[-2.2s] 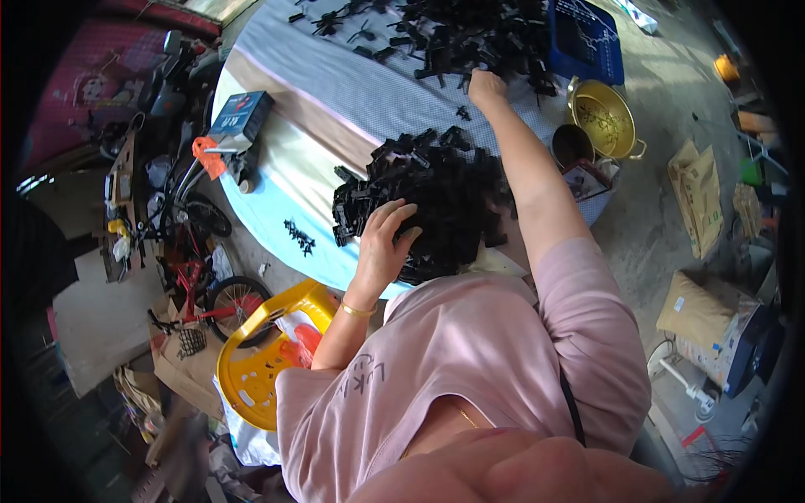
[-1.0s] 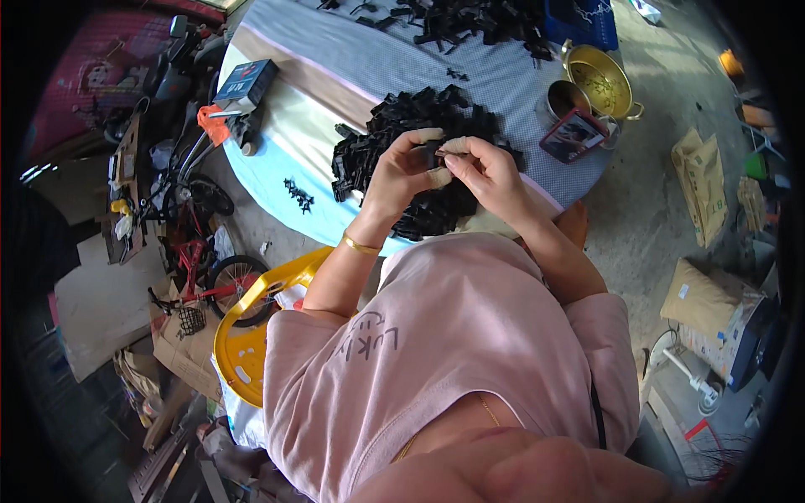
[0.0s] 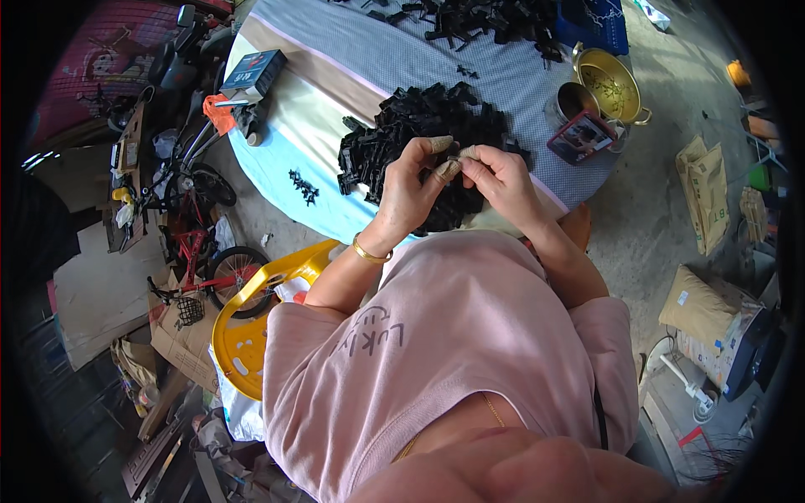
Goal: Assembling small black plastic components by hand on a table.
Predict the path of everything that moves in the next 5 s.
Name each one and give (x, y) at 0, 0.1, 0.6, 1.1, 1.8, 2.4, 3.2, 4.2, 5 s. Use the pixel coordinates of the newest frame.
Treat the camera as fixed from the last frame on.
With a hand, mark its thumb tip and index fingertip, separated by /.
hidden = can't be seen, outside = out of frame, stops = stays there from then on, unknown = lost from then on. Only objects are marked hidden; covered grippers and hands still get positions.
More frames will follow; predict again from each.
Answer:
left hand: (448, 167)/(445, 145) (451, 167)/(445, 149) (446, 162)/(432, 132) (448, 168)/(439, 146) (423, 141)/(437, 128) (460, 180)/(457, 145) (441, 163)/(438, 140) (417, 163)/(422, 139) (441, 177)/(439, 121)
right hand: (464, 161)/(459, 163) (462, 162)/(458, 166) (462, 162)/(456, 165) (458, 157)/(453, 160) (464, 170)/(468, 158) (467, 161)/(464, 159) (448, 151)/(442, 156) (464, 47)/(468, 47) (436, 166)/(435, 153)

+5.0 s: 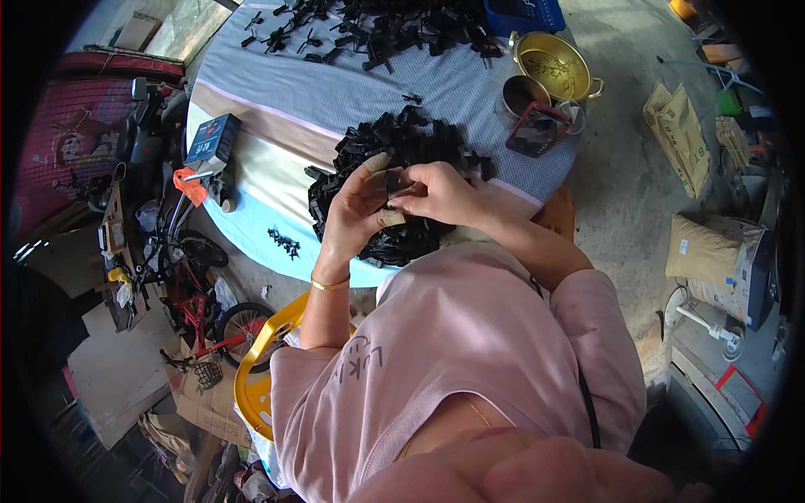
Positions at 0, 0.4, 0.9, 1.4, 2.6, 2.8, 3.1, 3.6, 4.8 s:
small black plastic part: (392, 182) (387, 190) (388, 201) (377, 190) (389, 206) (377, 183) hidden hidden hidden
small black plastic part: hidden hidden hidden hidden hidden hidden hidden (362, 100) (389, 193)
thin blue-handled pick tool: hidden hidden hidden hidden (439, 231) (431, 206) (421, 175) (408, 136) hidden
left hand: (400, 216)/(386, 160) (396, 204)/(378, 179) (397, 208)/(385, 194) (361, 184)/(372, 169) (398, 209)/(389, 193) (380, 199)/(371, 175) (391, 209)/(374, 177) (363, 172)/(336, 139) (397, 201)/(387, 185)
right hand: (396, 204)/(393, 190) (406, 192)/(402, 194) (404, 198)/(401, 201) (412, 207)/(409, 194) (403, 198)/(401, 205) (389, 159)/(392, 163) (387, 82)/(393, 78) (380, 116)/(391, 122) (407, 195)/(407, 199)

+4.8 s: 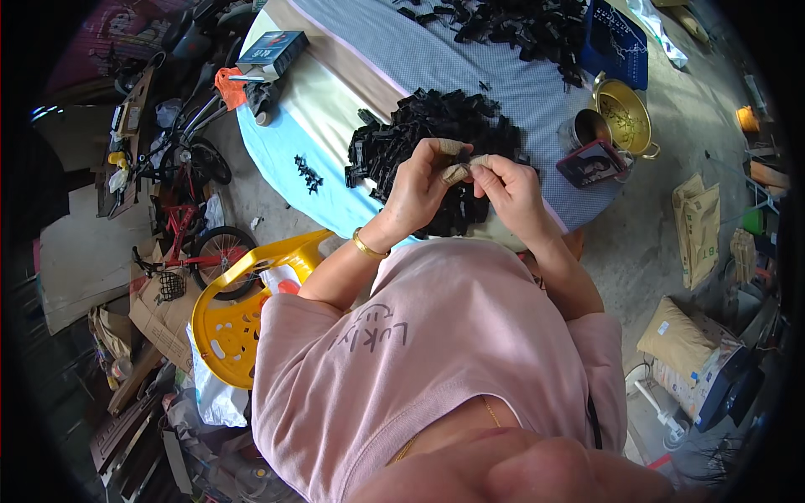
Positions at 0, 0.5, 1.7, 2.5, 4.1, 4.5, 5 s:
large beige paper sack: hidden hidden hidden hidden (456, 265) (429, 264) (419, 266)
left hand: (463, 169)/(458, 151) (456, 172)/(457, 157) (468, 175)/(468, 149) (425, 146)/(441, 132) (437, 261)/(442, 244) (415, 284)/(417, 281) (406, 288)/(407, 284)
right hand: (475, 167)/(471, 172) (469, 170)/(463, 179) (475, 166)/(468, 173) (513, 131)/(512, 125) (476, 238)/(476, 221) (468, 241)/(463, 231) (491, 263)/(486, 260)

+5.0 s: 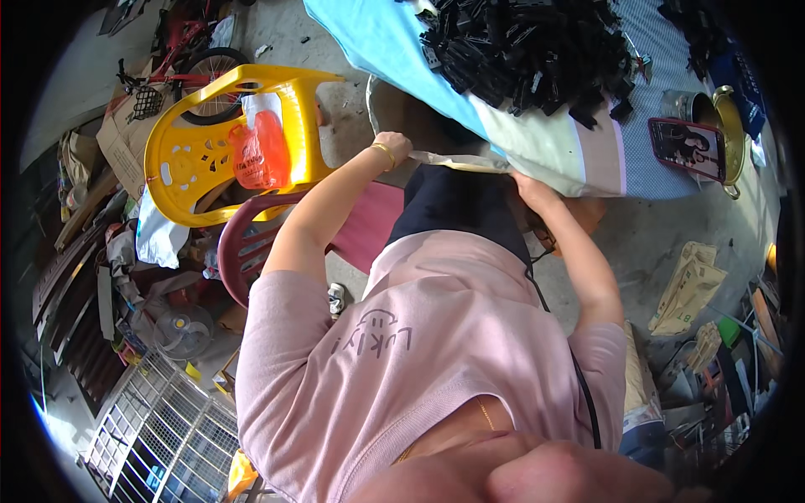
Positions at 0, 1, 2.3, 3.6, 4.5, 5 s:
heap of black plastic parts: (526, 45) (526, 45) (520, 40) (517, 40) (512, 31) (531, 27)
left hand: (400, 157)/(403, 155) (417, 193)/(426, 179) (457, 35)/(443, 20) (410, 26)/(396, 8) (437, 109)/(435, 89) (421, 86)/(420, 72)
right hand: (516, 175)/(510, 169) (475, 213)/(474, 192) (502, 80)/(531, 61) (531, 123)/(572, 104) (458, 152)/(450, 139) (574, 107)/(599, 96)

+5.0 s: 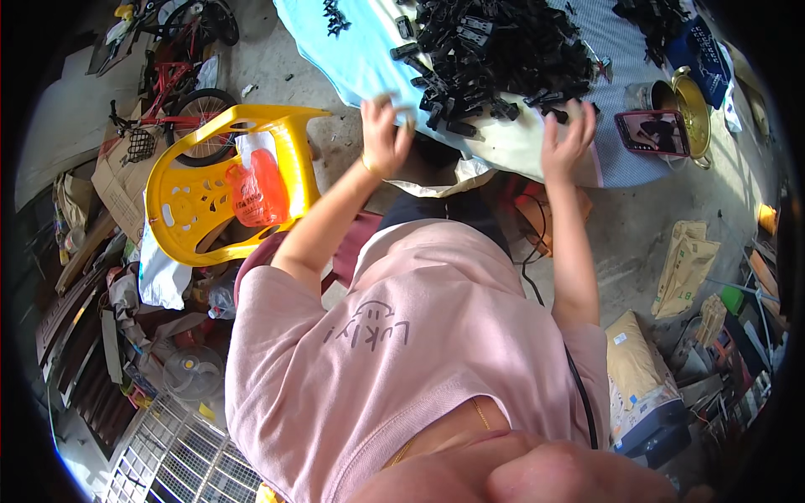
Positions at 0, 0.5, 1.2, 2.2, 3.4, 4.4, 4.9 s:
heap of black plastic parts: (501, 53) (487, 54) (487, 59) (489, 55) (494, 41) (480, 62) (489, 43)
left hand: (412, 118)/(410, 106) (451, 33)/(437, 16) (412, 116)/(405, 102) (383, 109)/(383, 108) (473, 30)/(467, 17) (416, 140)/(415, 128) (386, 102)/(383, 101)
right hand: (545, 118)/(566, 104) (483, 89)/(513, 73) (434, 148)/(444, 126) (477, 118)/(491, 99) (486, 63)/(520, 47) (430, 170)/(430, 150) (473, 151)/(474, 134)

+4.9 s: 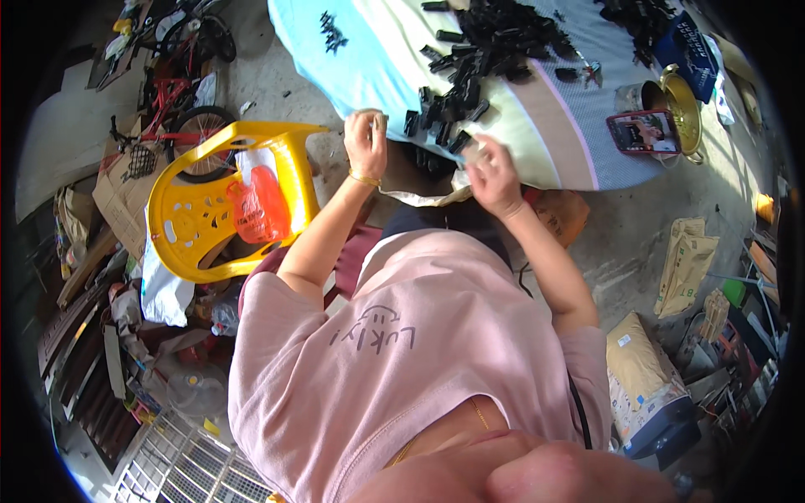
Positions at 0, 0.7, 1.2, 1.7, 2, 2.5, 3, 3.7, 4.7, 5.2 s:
heap of black plastic parts: (484, 57) (475, 62) (468, 84) (463, 98) (451, 109) (436, 110) (442, 97) (432, 118) hidden hidden
large beige paper sack: (424, 177) (424, 177) (424, 177) (424, 177) (424, 177) (424, 177) (424, 177) (424, 177) (413, 179) (400, 172)
left hand: (386, 118)/(383, 117) (500, 19)/(496, 11) (496, 20)/(496, 13) (464, 49)/(466, 34) (446, 83)/(444, 64) (416, 127)/(418, 119) (395, 125)/(394, 123) (432, 104)/(434, 90) (383, 176)/(378, 174) (381, 149)/(376, 150)
right hand: (472, 163)/(472, 146) (505, 55)/(518, 39) (484, 45)/(489, 27) (497, 70)/(505, 55) (480, 91)/(490, 77) (439, 138)/(442, 122) (437, 156)/(438, 133) (436, 108)/(443, 92) (531, 15)/(557, 9) (532, 29)/(533, 24)

